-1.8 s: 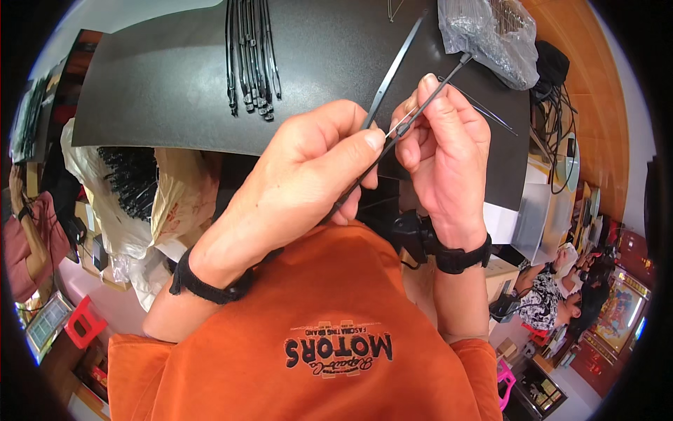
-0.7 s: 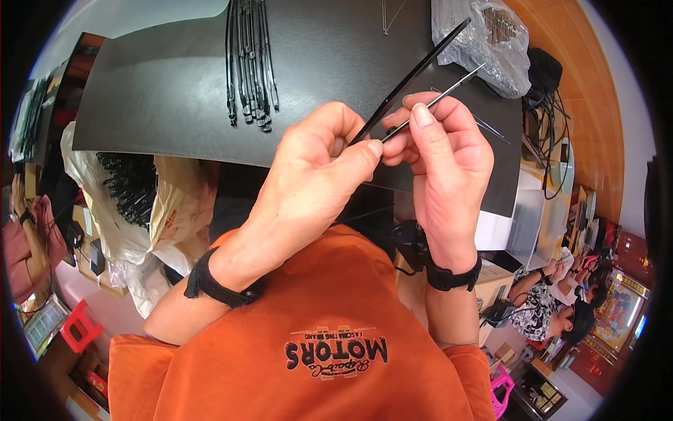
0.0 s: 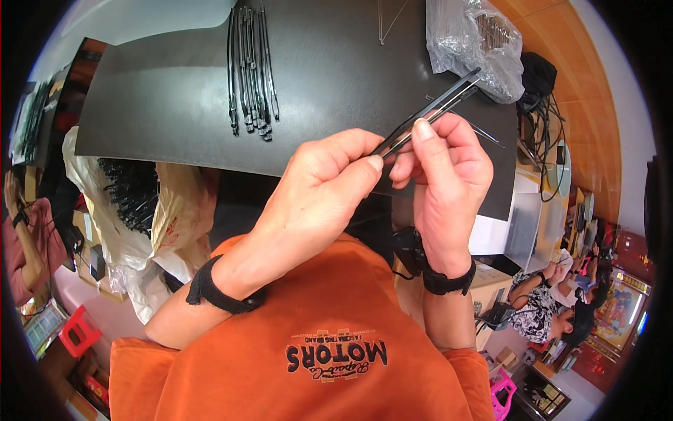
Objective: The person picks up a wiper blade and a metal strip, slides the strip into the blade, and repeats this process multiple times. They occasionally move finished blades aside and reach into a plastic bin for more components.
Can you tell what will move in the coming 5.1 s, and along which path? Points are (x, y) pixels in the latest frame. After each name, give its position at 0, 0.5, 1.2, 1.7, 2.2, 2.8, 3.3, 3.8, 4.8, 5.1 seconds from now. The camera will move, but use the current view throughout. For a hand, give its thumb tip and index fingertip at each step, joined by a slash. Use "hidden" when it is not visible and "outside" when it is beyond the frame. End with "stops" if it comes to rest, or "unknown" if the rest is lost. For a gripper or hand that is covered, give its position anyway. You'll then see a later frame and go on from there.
black hinged blade: (400, 135) (383, 133) (403, 143) (414, 148) (377, 135) hidden hidden hidden hidden hidden
thin hooked metal strip: (433, 116) (437, 121) (467, 151) (460, 137) hidden hidden hidden hidden hidden hidden
small bundle of black blades: (251, 72) (251, 72) (251, 72) (251, 72) (251, 72) (251, 65) (265, 64) (269, 57) (290, 56) outside
left hand: (380, 160)/(394, 158) (369, 160)/(368, 167) (379, 172)/(379, 176) (385, 175)/(388, 179) (358, 178)/(349, 198) (235, 84)/(219, 84) (245, 78)/(224, 54) (272, 53)/(267, 66) (325, 51)/(309, 65) outside
right hand: (423, 124)/(415, 126) (430, 130)/(415, 124) (434, 161)/(433, 154) (447, 148)/(439, 146) (392, 118)/(377, 120) (386, 29)/(400, 25) (314, 76)/(328, 55) (284, 123)/(283, 74) (285, 93)/(281, 67) (293, 95)/(289, 56)

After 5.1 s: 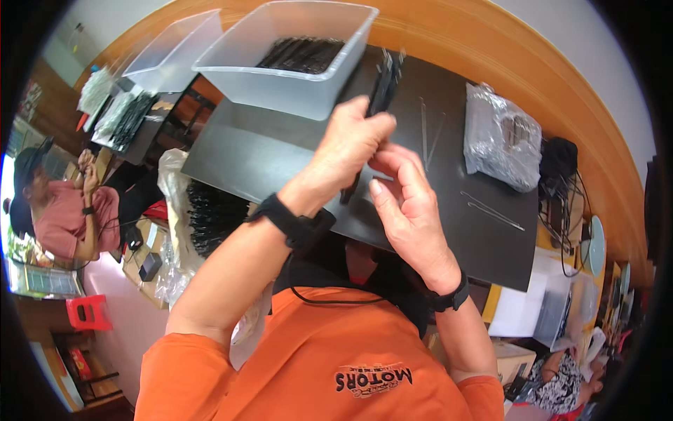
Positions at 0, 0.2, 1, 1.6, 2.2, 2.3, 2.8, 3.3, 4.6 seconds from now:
small bundle of black blades: (373, 118) (363, 103) (342, 157) (222, 13) (278, 49) (275, 59) (267, 63) hidden hidden
left hand: (391, 120)/(384, 119) (385, 106)/(381, 105) (364, 160)/(364, 168) outside (292, 49)/(281, 56) (291, 52)/(275, 58) (283, 39)/(269, 53) (277, 15)/(267, 21) (247, 198)/(252, 193)
right hand: (377, 185)/(377, 160) (420, 181)/(422, 162) (360, 244)/(379, 234) (419, 294)/(419, 285) (399, 262)/(373, 225) (397, 257)/(375, 225) (391, 265)/(375, 240) (383, 277)/(362, 249) (328, 326)/(324, 305)

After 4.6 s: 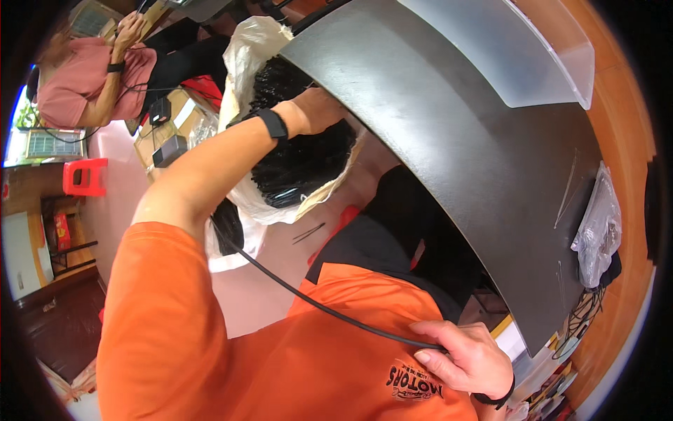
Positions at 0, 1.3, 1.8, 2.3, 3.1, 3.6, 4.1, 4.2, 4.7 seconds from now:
thick bundle of black blades: hidden hidden hidden hidden (264, 109) (218, 120) (222, 147) (219, 150) (352, 139)
left hand: (334, 116)/(341, 112) (353, 139)/(368, 124) (344, 139)/(359, 126) (328, 137)/(341, 122) (239, 122)/(243, 105) (193, 151)/(209, 130) (203, 193)/(224, 158) (199, 197)/(220, 158) (306, 316)/(325, 111)
right hand: (422, 355)/(423, 328) (410, 330)/(412, 314) (410, 326)/(412, 307) (433, 326)/(435, 312) (405, 345)/(404, 318) (320, 269)/(320, 241) (214, 216)/(196, 174) (207, 217)/(192, 175) (311, 330)/(280, 135)

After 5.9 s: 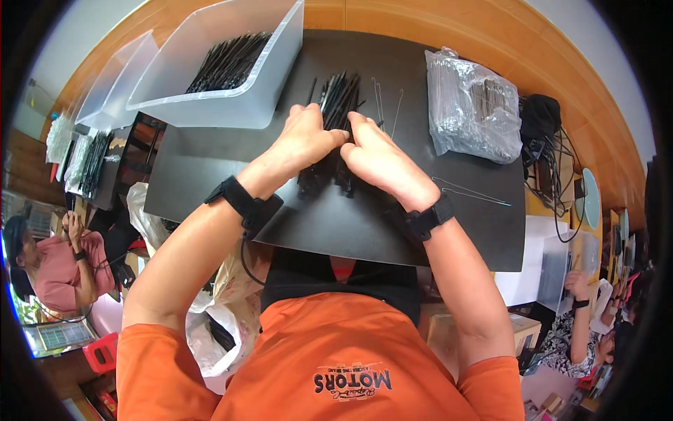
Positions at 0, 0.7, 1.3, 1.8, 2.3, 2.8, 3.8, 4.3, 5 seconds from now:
thick bundle of black blades: (332, 128) (336, 127) (392, 142) stops
left hand: (343, 135)/(323, 137) (347, 141)/(316, 104) (339, 128)/(308, 105) (204, 241)/(207, 236) (245, 230)/(242, 219) (245, 240)/(245, 227) (253, 211)/(255, 196) (246, 227)/(248, 213) (208, 262)/(212, 251)
right hand: (354, 145)/(351, 132) (403, 133)/(401, 123) (419, 164)/(419, 146) (303, 317)/(298, 298) (328, 304)/(329, 287) (320, 294)/(326, 282) (320, 280)/(327, 277) (334, 280)/(340, 281) (328, 283)/(330, 272)

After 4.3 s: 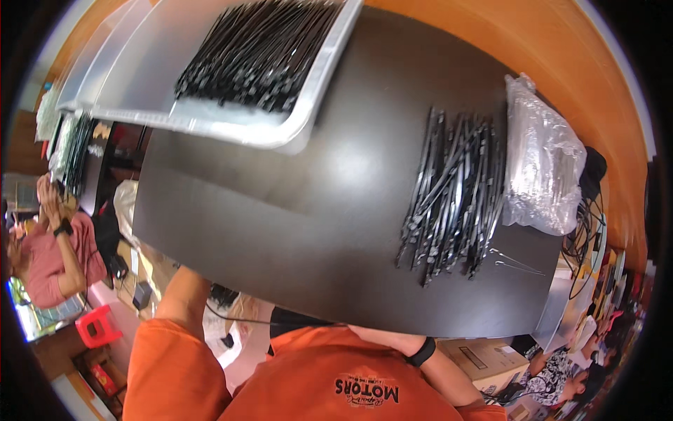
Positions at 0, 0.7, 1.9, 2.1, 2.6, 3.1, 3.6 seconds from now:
thick bundle of black blades: hidden (201, 273) (181, 366) (299, 330) (399, 163) (416, 178) (433, 175)
left hand: (253, 230)/(256, 213) (209, 270)/(213, 254) (201, 405)/(194, 349) (307, 357)/(312, 291) (403, 157)/(376, 143) (431, 170)/(367, 158) (417, 161)/(395, 133)
right hand: (353, 313)/(357, 311) (349, 323)/(350, 308) (283, 386)/(271, 354) (306, 396)/(297, 348) (348, 377)/(336, 357) (402, 371)/(405, 337) (504, 270)/(514, 229)

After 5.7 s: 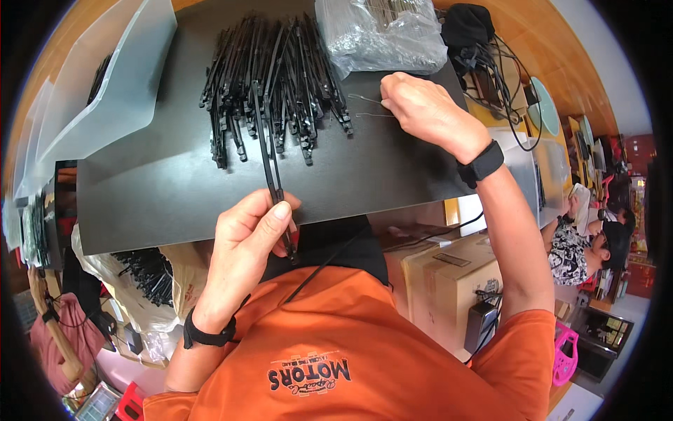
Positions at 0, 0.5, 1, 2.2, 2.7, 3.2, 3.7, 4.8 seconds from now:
black hinged blade: (273, 181) (291, 179) (286, 179) (290, 183) (309, 183) (271, 201) (254, 204) (275, 235)
thin hooked metal strip: (384, 116) (395, 112) (409, 145) (469, 163) (366, 196) (307, 234) (327, 200) (297, 245)
thin hooked metal strip: (376, 102) (395, 99) (409, 129) stops
left hand: (286, 204)/(298, 207) (301, 202)/(310, 206) (297, 197)/(307, 202) (298, 200)/(307, 211) (322, 203)/(339, 210) (279, 224)/(294, 221) (265, 224)/(265, 214) (281, 241)/(284, 224)
right hand: (393, 102)/(395, 96) (408, 111)/(416, 103) (393, 198)/(393, 160) (469, 163)/(483, 156) (422, 203)/(418, 197) (324, 241)/(320, 236) (327, 204)/(319, 206) (324, 209)/(312, 221)

